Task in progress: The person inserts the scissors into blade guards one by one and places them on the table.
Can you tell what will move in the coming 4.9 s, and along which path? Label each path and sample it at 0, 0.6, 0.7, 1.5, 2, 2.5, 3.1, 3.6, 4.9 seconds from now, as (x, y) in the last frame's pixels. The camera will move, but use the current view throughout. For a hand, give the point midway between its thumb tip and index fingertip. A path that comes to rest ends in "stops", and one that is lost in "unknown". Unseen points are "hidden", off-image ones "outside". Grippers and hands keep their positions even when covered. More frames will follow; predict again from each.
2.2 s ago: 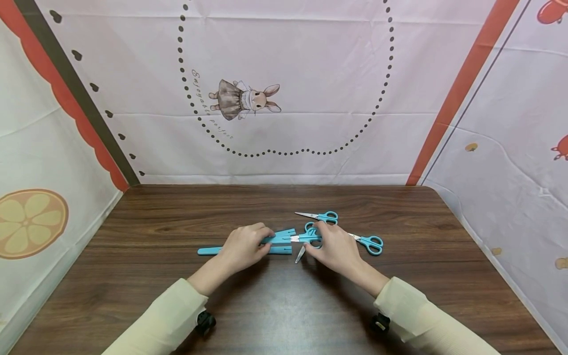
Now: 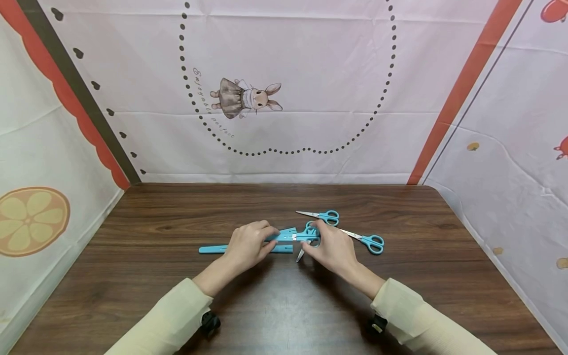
blue-handled scissors: (300, 237) (299, 236) (298, 236) (295, 236) (291, 237) (280, 234) (270, 228) (262, 224) (251, 223)
blue blade guard: (280, 238) (282, 237) (282, 237) (279, 237) (274, 237) (263, 236) (252, 229) (245, 224) (235, 225)
left hand: (274, 239) (276, 238) (276, 238) (274, 238) (266, 238) (254, 238) (240, 232) (234, 225) (224, 226)
right hand: (303, 235) (303, 233) (302, 232) (297, 233) (291, 238) (283, 235) (273, 228) (266, 224) (255, 223)

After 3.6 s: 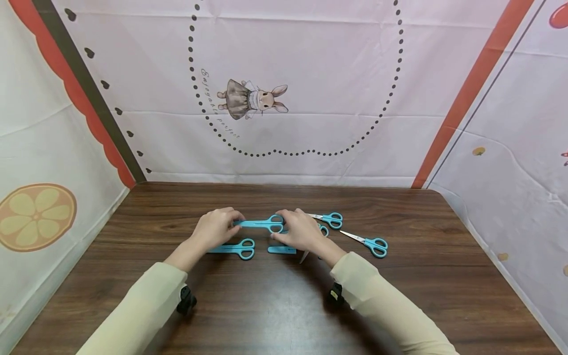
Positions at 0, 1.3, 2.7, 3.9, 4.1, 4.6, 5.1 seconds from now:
blue-handled scissors: (267, 224) (256, 223) stops
blue blade guard: (249, 224) (239, 225) (234, 227) stops
left hand: (239, 225) (228, 226) (223, 228) (233, 229) (238, 232) (254, 235) (270, 244)
right hand: (270, 224) (259, 223) (255, 227) (284, 218) (291, 214) (304, 218) (310, 230)

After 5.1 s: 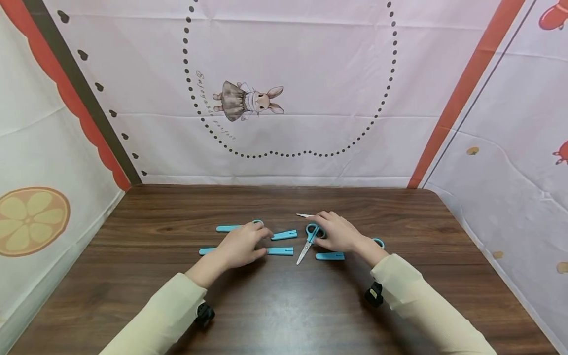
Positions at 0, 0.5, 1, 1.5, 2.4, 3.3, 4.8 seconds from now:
blue blade guard: (280, 250) (280, 250) (281, 251) (281, 252) (280, 247) (271, 242) (278, 242)
right hand: (306, 230) (308, 234) (308, 235) (310, 237) (314, 234) (320, 235) (313, 237)

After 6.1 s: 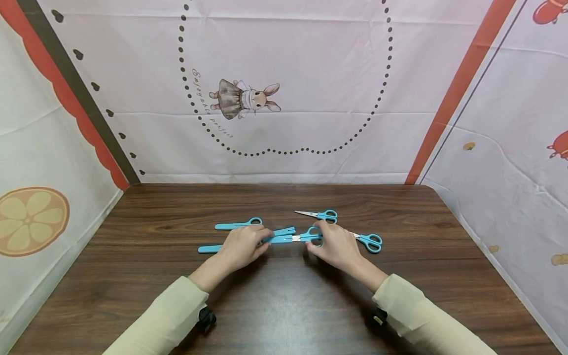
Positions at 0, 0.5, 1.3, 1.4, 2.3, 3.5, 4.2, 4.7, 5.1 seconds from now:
right hand: (308, 235) (307, 234) (305, 235) (305, 234) (300, 236) (299, 242) stops

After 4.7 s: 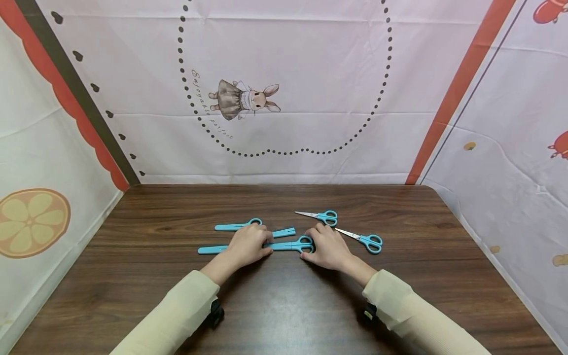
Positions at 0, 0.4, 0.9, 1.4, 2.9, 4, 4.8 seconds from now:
left hand: (269, 248) (270, 248) (271, 239) (277, 233) (280, 234) stops
right hand: (300, 247) (301, 243) (305, 229) (311, 217) (323, 217) (326, 216) (328, 215)

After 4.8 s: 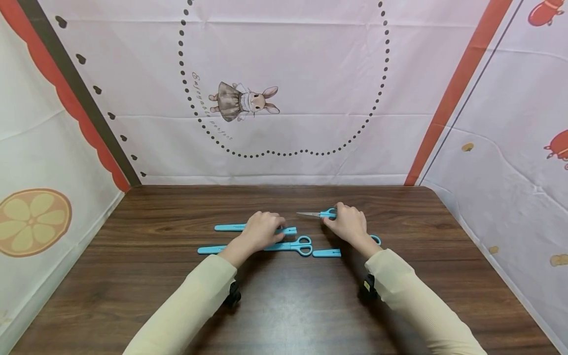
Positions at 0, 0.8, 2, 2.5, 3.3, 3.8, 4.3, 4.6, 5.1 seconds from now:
blue-handled scissors: (323, 214) (314, 218) (307, 228) (302, 230) (298, 229) stops
blue blade guard: (286, 231) (273, 229) (267, 231) (271, 232) (275, 231) stops
left hand: (281, 232) (269, 231) (262, 233) (267, 234) (271, 233) (269, 233) (270, 233) stops
right hand: (327, 215) (318, 216) (311, 227) (305, 228) (301, 229) stops

